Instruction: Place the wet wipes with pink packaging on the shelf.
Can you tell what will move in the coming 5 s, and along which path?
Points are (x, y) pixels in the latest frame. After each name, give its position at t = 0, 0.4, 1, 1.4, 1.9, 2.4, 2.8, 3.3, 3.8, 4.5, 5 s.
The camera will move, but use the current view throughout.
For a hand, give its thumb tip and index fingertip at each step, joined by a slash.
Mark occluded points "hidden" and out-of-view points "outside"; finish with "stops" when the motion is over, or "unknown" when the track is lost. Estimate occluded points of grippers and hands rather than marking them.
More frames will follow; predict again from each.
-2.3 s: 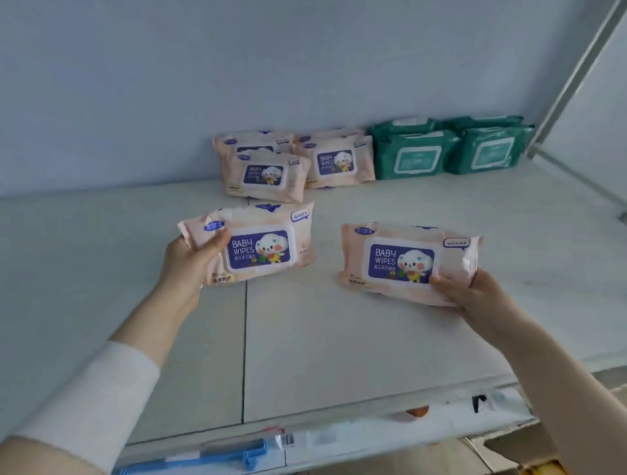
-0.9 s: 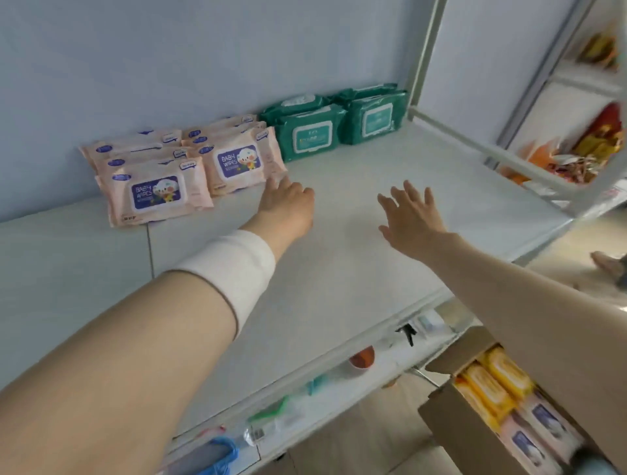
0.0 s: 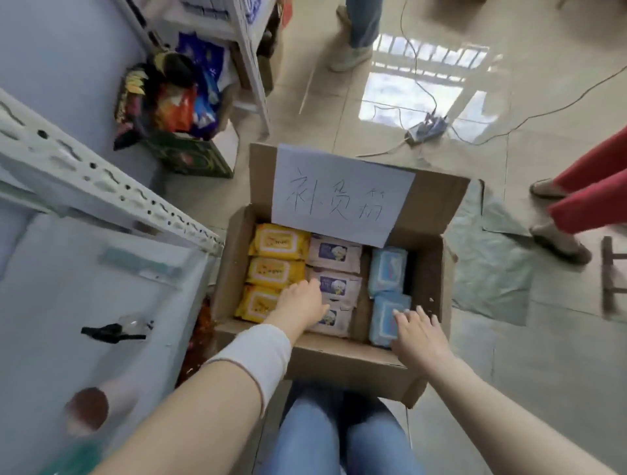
pink baby wipes pack: (335, 254) (335, 254) (343, 260) (342, 259) (342, 259) (343, 257) (303, 285) hidden hidden hidden hidden
pink baby wipes pack: (335, 287) (335, 287) (333, 289) (331, 288) (332, 284) (343, 287) (376, 312) outside hidden hidden hidden
left hand: (330, 301)/(316, 282) (332, 259)/(312, 241) (337, 253)/(319, 252) (334, 251)/(318, 249) (332, 250)/(315, 245) (336, 250)/(327, 246) (290, 286)/(283, 283) unknown
right hand: (393, 332)/(395, 304) (346, 303)/(358, 291) (337, 289)/(342, 292) (335, 288)/(341, 287) (332, 286)/(338, 285) (341, 287)/(348, 286) (378, 316)/(380, 313) outside/(207, 461) unknown

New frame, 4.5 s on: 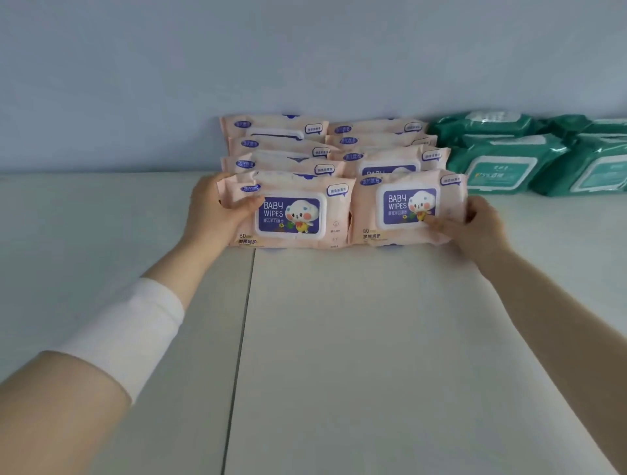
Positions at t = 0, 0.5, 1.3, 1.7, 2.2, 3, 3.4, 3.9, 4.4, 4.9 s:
pink baby wipes pack: outside outside outside outside outside outside outside outside outside (287, 314)
pink baby wipes pack: outside outside outside outside outside outside outside outside hidden (490, 322)
left hand: (260, 197)/(242, 177) (502, 319)/(525, 273) outside outside outside outside outside outside outside (249, 292)/(252, 262)
right hand: (421, 216)/(446, 203) (594, 363)/(617, 307) outside outside outside outside outside outside unknown

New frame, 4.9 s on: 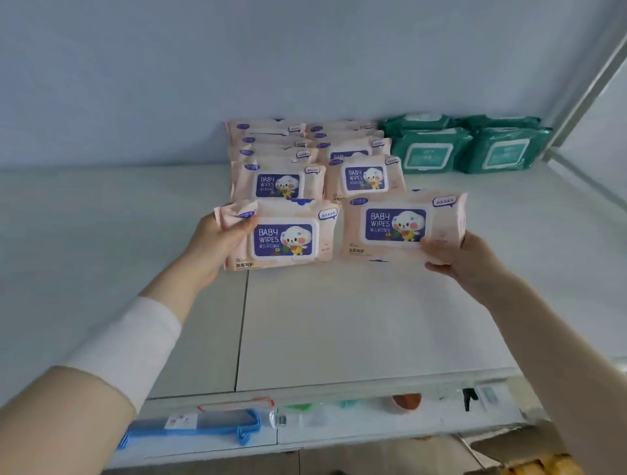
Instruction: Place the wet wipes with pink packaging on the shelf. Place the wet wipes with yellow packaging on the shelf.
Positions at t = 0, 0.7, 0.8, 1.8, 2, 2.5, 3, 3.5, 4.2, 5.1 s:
pink baby wipes pack: (280, 236) (290, 213) (290, 206) stops
pink baby wipes pack: (402, 226) (371, 197) stops
left hand: (255, 220)/(257, 204) (274, 201)/(253, 165) (291, 206)/(282, 167) outside outside outside outside/(560, 451) outside/(566, 455) outside (159, 414)/(162, 416)
right hand: (421, 243)/(423, 232) (390, 207)/(424, 180) (406, 216)/(433, 181) outside outside outside outside outside outside outside

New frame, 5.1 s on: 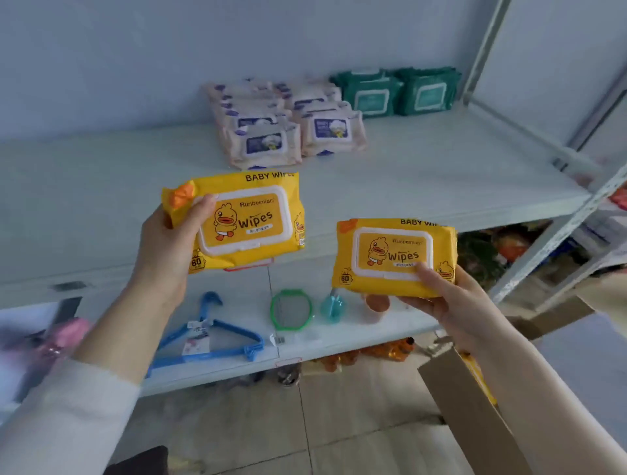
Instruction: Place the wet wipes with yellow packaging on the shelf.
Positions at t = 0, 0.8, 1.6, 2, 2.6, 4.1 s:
yellow duck wipes pack: (240, 220) (102, 156) (126, 118) (114, 106) stops
yellow duck wipes pack: (394, 257) (199, 142) (197, 116) (194, 108) stops
left hand: (213, 196)/(214, 199) (82, 145)/(81, 144) (113, 112)/(101, 101) (138, 110)/(137, 86) (451, 146)/(454, 130) (519, 370)/(500, 345)
right hand: (419, 267)/(408, 257) (191, 134)/(199, 126) (194, 113)/(211, 106) (182, 108)/(184, 83) (497, 168)/(515, 147) (471, 384)/(473, 397)

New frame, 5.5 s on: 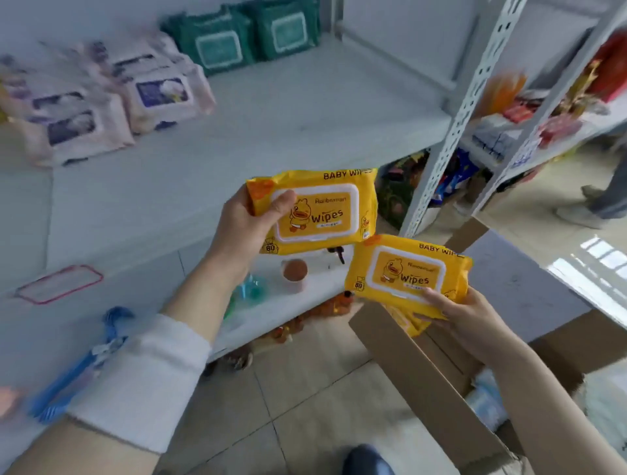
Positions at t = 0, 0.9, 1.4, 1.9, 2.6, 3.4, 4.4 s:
yellow duck wipes pack: (315, 211) outside outside outside hidden hidden hidden
yellow duck wipes pack: (407, 275) outside outside outside outside stops
yellow duck wipes pack: hidden hidden hidden hidden hidden (430, 294) (380, 320)
left hand: (296, 195)/(290, 191) outside outside outside (190, 100)/(202, 80) (449, 280)/(448, 269) (415, 290)/(404, 278)
right hand: (426, 292)/(417, 279) outside outside outside (262, 126)/(279, 88) (493, 322)/(499, 309) (393, 316)/(398, 327)

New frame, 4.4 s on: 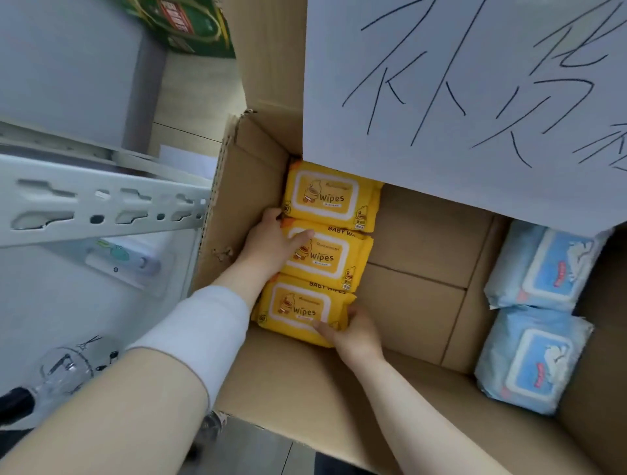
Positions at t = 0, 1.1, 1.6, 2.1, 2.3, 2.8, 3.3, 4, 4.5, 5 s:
yellow duck wipes pack: (323, 255) (298, 289) hidden hidden hidden hidden hidden hidden hidden hidden
yellow duck wipes pack: (304, 309) (424, 384) hidden hidden hidden hidden hidden hidden hidden hidden
left hand: (313, 230)/(282, 208) (280, 287)/(258, 263) unknown
right hand: (311, 321)/(338, 308) (444, 406)/(447, 386) unknown

